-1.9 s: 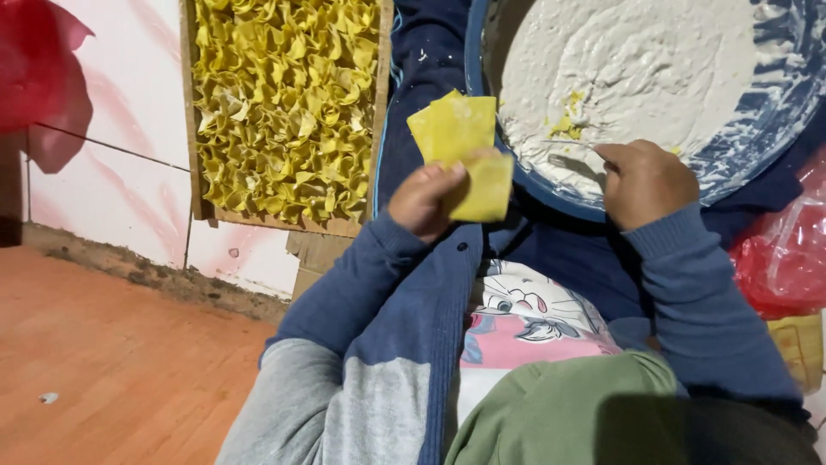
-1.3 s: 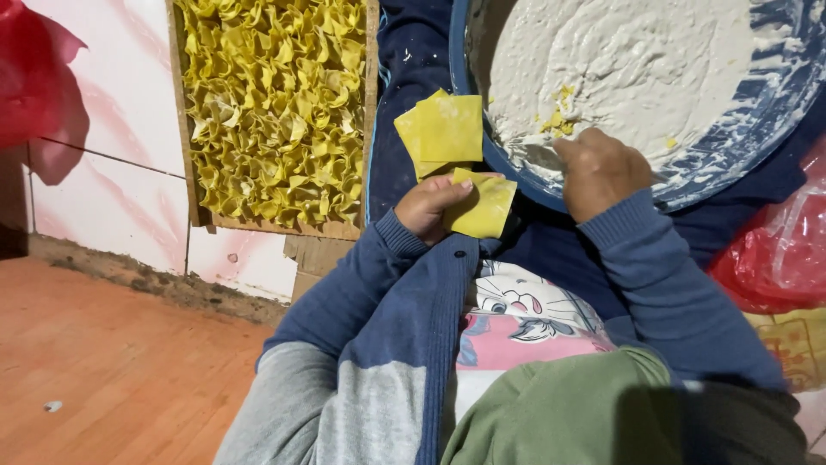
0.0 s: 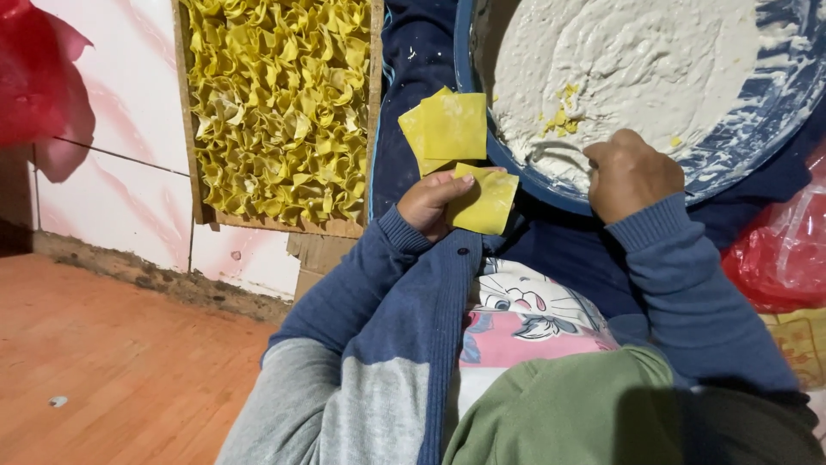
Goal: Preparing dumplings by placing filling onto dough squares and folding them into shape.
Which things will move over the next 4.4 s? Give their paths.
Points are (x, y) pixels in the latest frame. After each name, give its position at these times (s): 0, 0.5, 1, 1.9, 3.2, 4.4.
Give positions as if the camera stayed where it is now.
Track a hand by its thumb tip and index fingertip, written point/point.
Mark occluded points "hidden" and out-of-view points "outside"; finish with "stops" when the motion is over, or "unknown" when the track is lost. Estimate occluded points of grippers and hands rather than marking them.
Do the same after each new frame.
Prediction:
metal fork: (576, 155) (562, 169) (568, 159) (575, 170) (567, 162) (537, 176)
yellow dough square: (484, 199) (484, 199) (484, 199) (490, 170) (508, 143) (493, 126)
left hand: (469, 181)/(497, 176) (474, 177)/(484, 179) (466, 181)/(476, 182) (467, 151)/(498, 136) (472, 123)/(486, 124) (453, 110)/(474, 101)
right hand: (602, 166)/(592, 157) (578, 172)/(571, 165) (586, 166)/(582, 157) (593, 173)/(585, 160) (592, 160)/(584, 162) (550, 183)/(543, 176)

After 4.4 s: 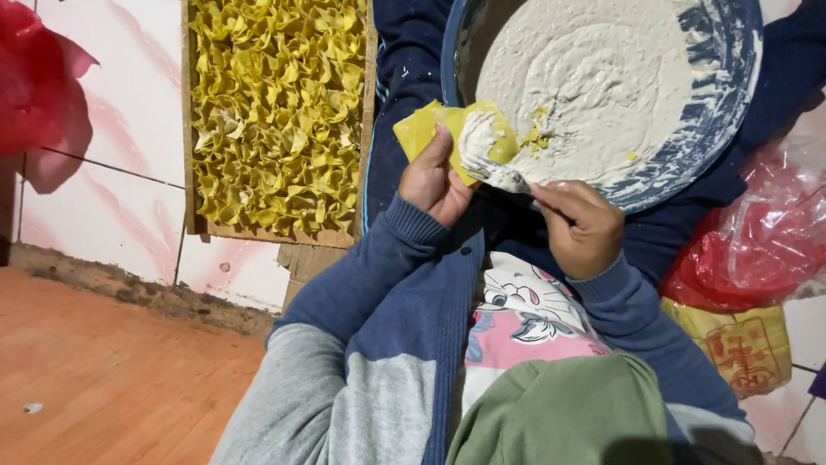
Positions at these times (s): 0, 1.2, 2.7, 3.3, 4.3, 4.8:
metal fork: (524, 187) (581, 155) (536, 181) (555, 205) (556, 203) (566, 198)
yellow dough square: (481, 142) (486, 143) (493, 143) (494, 139) (520, 176) (518, 180)
left hand: (445, 125)/(464, 119) (444, 130)/(464, 121) (451, 137)/(476, 123) (444, 132)/(476, 119) (484, 157)/(527, 158) (485, 146)/(534, 150)
right hand: (536, 194)/(530, 187) (542, 171)/(546, 157) (557, 196)/(541, 164) (532, 209)/(553, 173) (539, 164)/(545, 166) (532, 170)/(539, 170)

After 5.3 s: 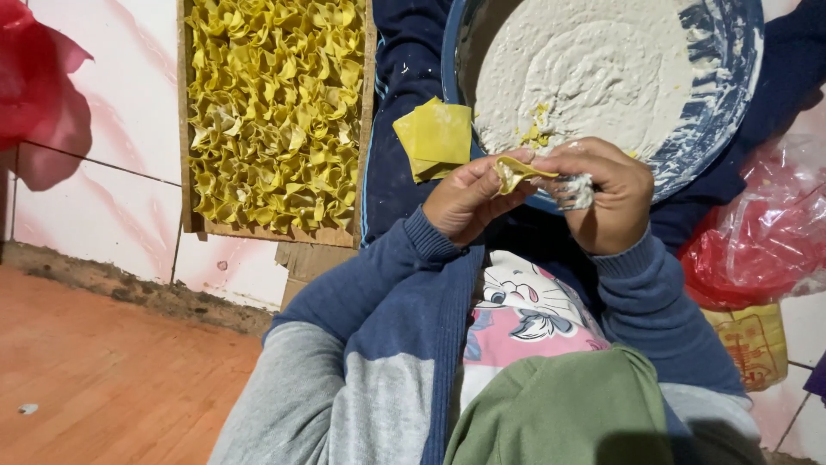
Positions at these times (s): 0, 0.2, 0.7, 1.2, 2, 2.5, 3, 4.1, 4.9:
metal fork: (576, 192) (570, 196) (551, 206) (559, 195) (605, 168) (559, 159) (551, 174) (603, 155) (584, 164)
yellow dough square: (519, 173) (520, 179) (513, 186) (511, 188) (525, 189) (527, 178) (523, 183) (469, 170) (262, 196)
left hand: (502, 170)/(523, 153) (507, 176)/(521, 157) (511, 186)/(515, 167) (504, 196)/(515, 172) (513, 195)/(520, 171) (515, 194)/(523, 169) (514, 197)/(526, 167) (473, 172)/(477, 158) (272, 195)/(266, 193)
right hand: (529, 174)/(539, 169) (527, 179)/(534, 175) (517, 183)/(519, 182) (536, 190)/(528, 169) (550, 189)/(550, 185) (518, 194)/(536, 174) (538, 179)/(542, 197) (571, 159)/(566, 144) (562, 166)/(556, 147)

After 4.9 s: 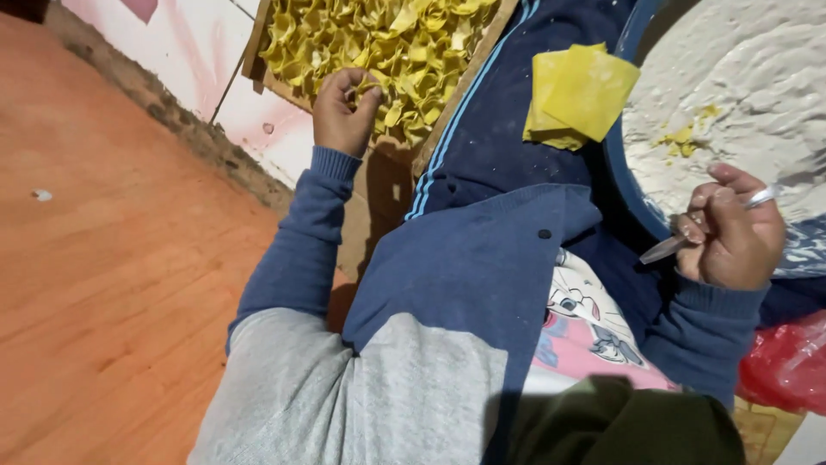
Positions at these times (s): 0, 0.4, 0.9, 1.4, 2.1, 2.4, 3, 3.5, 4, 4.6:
yellow dough square: (363, 88) (391, 140) hidden hidden (401, 145) (401, 145) (401, 145) (401, 145) (401, 145) hidden
left hand: (375, 92)/(370, 86) (385, 145)/(379, 139) (391, 141)/(387, 135) (395, 136)/(393, 137) (362, 121)/(355, 111) (362, 118)/(361, 118) (357, 109)/(369, 117) (366, 107)/(373, 115) (360, 107)/(370, 122) (497, 93)/(500, 90)

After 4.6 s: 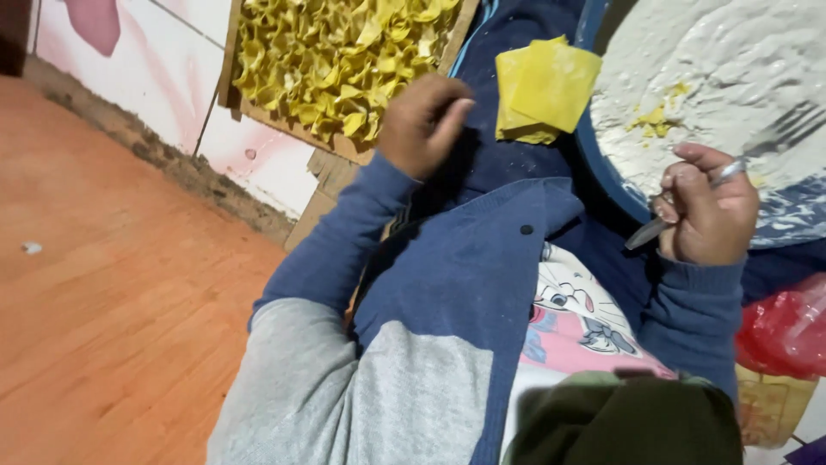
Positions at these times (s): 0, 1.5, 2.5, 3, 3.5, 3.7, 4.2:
metal fork: (725, 174) (708, 217) (706, 207) (696, 222) (694, 212) (683, 215) (683, 205)
yellow dough square: (556, 85) (593, 193) (583, 205) (589, 207) stops
left hand: (464, 99)/(467, 96) (586, 179)/(590, 186) (580, 186)/(589, 195) stops
right hand: (684, 169)/(687, 151) (736, 237)/(730, 213) (734, 223)/(728, 216) (723, 234)/(711, 219) (720, 225)/(713, 219) (710, 228)/(703, 219) (706, 219)/(700, 211)

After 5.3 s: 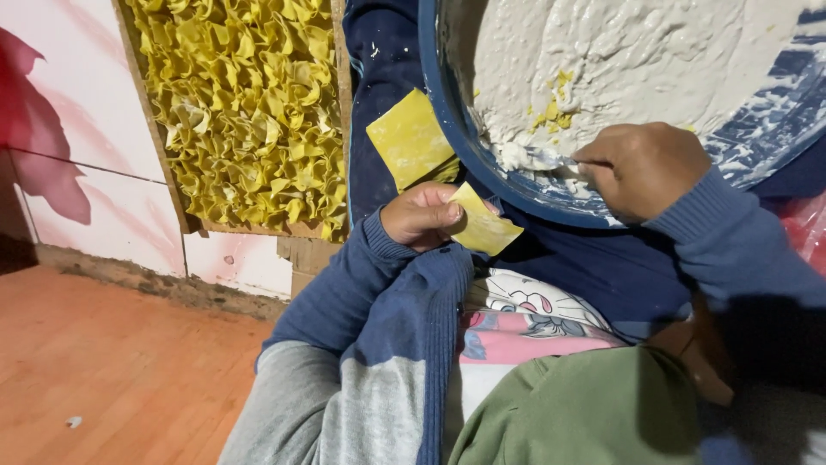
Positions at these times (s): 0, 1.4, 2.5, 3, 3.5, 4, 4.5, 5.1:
metal fork: (565, 161) (554, 168) (559, 170) (547, 156) (531, 146) (523, 150) (512, 142) (512, 134)
yellow dough square: (481, 221) (521, 137) (401, 108) (395, 111) (395, 114) stops
left hand: (458, 212)/(487, 211) (484, 116)/(513, 109) (358, 111)/(385, 91) (352, 109)/(382, 84) (354, 111)/(385, 86) (355, 112)/(389, 87) stops
right hand: (594, 164)/(584, 157) (565, 172)/(564, 161) (579, 178)/(572, 165) (570, 162)/(559, 156) (554, 150)/(542, 146) (543, 161)/(537, 155) (530, 153)/(524, 142) (526, 143)/(518, 134)

